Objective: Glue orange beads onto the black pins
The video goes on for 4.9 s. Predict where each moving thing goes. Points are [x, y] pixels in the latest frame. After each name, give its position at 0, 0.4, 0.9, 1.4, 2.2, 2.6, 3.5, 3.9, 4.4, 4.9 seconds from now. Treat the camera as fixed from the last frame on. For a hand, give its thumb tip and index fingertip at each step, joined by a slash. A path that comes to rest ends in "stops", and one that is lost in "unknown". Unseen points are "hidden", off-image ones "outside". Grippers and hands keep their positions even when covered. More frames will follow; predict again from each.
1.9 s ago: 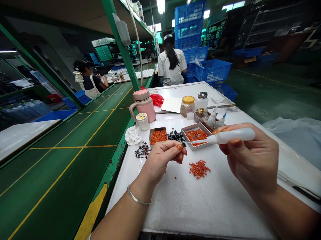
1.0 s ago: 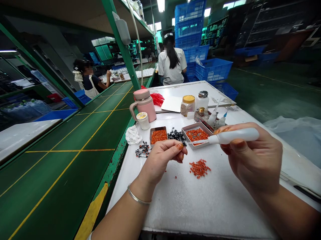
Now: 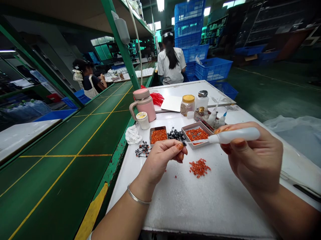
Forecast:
white glue bottle with thin nozzle: [233, 136] [233, 136] [233, 136] [232, 136] [211, 142] [184, 170] [187, 164] [207, 143] [213, 139] [211, 143]
small black pin: [184, 144] [184, 143] [183, 144] [184, 144] [164, 131] [147, 123] [161, 130] [185, 147] [190, 152] [189, 150]
left hand: [183, 144]/[187, 154] [183, 145]/[187, 154] [182, 144]/[187, 153] [183, 144]/[187, 154] [164, 133]/[168, 137] [147, 126]/[151, 127] [160, 131]/[164, 134] [185, 146]/[187, 156] [190, 153]/[191, 162] [188, 151]/[186, 160]
right hand: [232, 138]/[225, 132] [229, 137]/[225, 132] [230, 138]/[224, 132] [231, 137]/[225, 132] [197, 151]/[200, 139] [186, 171]/[178, 171] [178, 165]/[178, 167] [189, 146]/[190, 147] [195, 146]/[197, 149] [193, 148]/[196, 153]

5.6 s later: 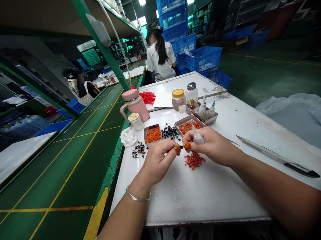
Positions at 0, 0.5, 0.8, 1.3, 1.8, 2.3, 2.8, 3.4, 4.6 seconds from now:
small black pin: [181, 147] [181, 148] [182, 148] [182, 150] [183, 154] [182, 149] [182, 148] [180, 143] [179, 142]
left hand: [179, 148]/[178, 157] [179, 149]/[177, 157] [178, 149]/[177, 157] [179, 151]/[178, 157] [179, 155]/[179, 159] [179, 150]/[179, 156] [178, 149]/[179, 155] [178, 147]/[179, 152] [178, 145]/[179, 153]
right hand: [184, 147]/[187, 149] [184, 148]/[188, 151] [185, 148]/[188, 151] [184, 151]/[188, 151] [184, 156]/[188, 154] [184, 151]/[188, 153] [183, 151]/[186, 152] [181, 144]/[185, 146] [180, 142]/[183, 145]

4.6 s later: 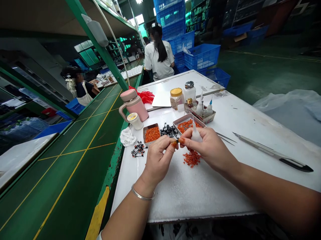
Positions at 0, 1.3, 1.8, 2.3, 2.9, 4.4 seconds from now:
white glue bottle with thin nozzle: [196, 135] [201, 147] [199, 149] [204, 149] [204, 153] [200, 145]
right hand: [178, 141]/[181, 143] [184, 142]/[180, 143] [185, 142]/[181, 143] [185, 142]/[182, 140] [186, 146]/[181, 144] [179, 144]/[178, 142]

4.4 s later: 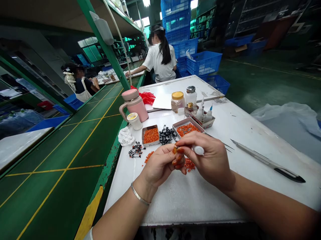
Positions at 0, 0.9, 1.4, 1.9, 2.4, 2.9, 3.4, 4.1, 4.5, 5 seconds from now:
white glue bottle with thin nozzle: [199, 150] [201, 149] [202, 147] [202, 149] [203, 150] [202, 150] [200, 150] [198, 157] stops
left hand: [179, 150]/[179, 159] [179, 150]/[180, 162] [179, 149]/[183, 153] [178, 148]/[181, 149] [178, 149]/[181, 149] [178, 148]/[181, 149] [178, 147]/[183, 151] [181, 149]/[181, 149] [179, 148]/[180, 148] [182, 152]/[184, 152]
right hand: [179, 147]/[178, 145] [180, 148]/[178, 144] [181, 148]/[181, 146] [180, 148]/[179, 145] [181, 149]/[181, 147] [181, 150]/[180, 146] [180, 149]/[179, 146] [185, 150]/[184, 150] [180, 151]/[181, 145] [184, 150]/[183, 149]

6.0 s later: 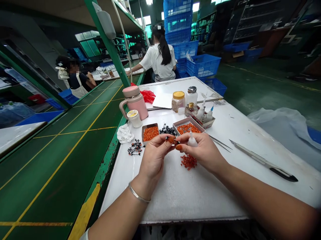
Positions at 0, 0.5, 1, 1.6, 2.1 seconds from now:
white glue bottle with thin nozzle: [192, 141] [197, 141] [193, 144] [201, 130] [191, 135]
left hand: [174, 138]/[173, 138] [176, 140]/[174, 138] [178, 144]/[180, 145] [173, 139]/[177, 145] [176, 141]/[179, 149]
right hand: [175, 147]/[175, 144] [180, 142]/[179, 138] [178, 146]/[175, 141] [187, 132]/[190, 130] [175, 143]/[176, 143]

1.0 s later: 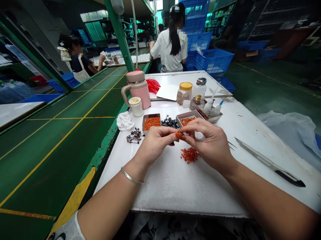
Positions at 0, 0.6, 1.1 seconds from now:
white glue bottle with thin nozzle: [199, 135] [211, 120] [198, 126]
left hand: [182, 134]/[184, 136] [177, 128]/[181, 136] [180, 130]/[182, 140]
right hand: [182, 136]/[180, 131] [195, 121]/[197, 121] [179, 133]/[180, 133]

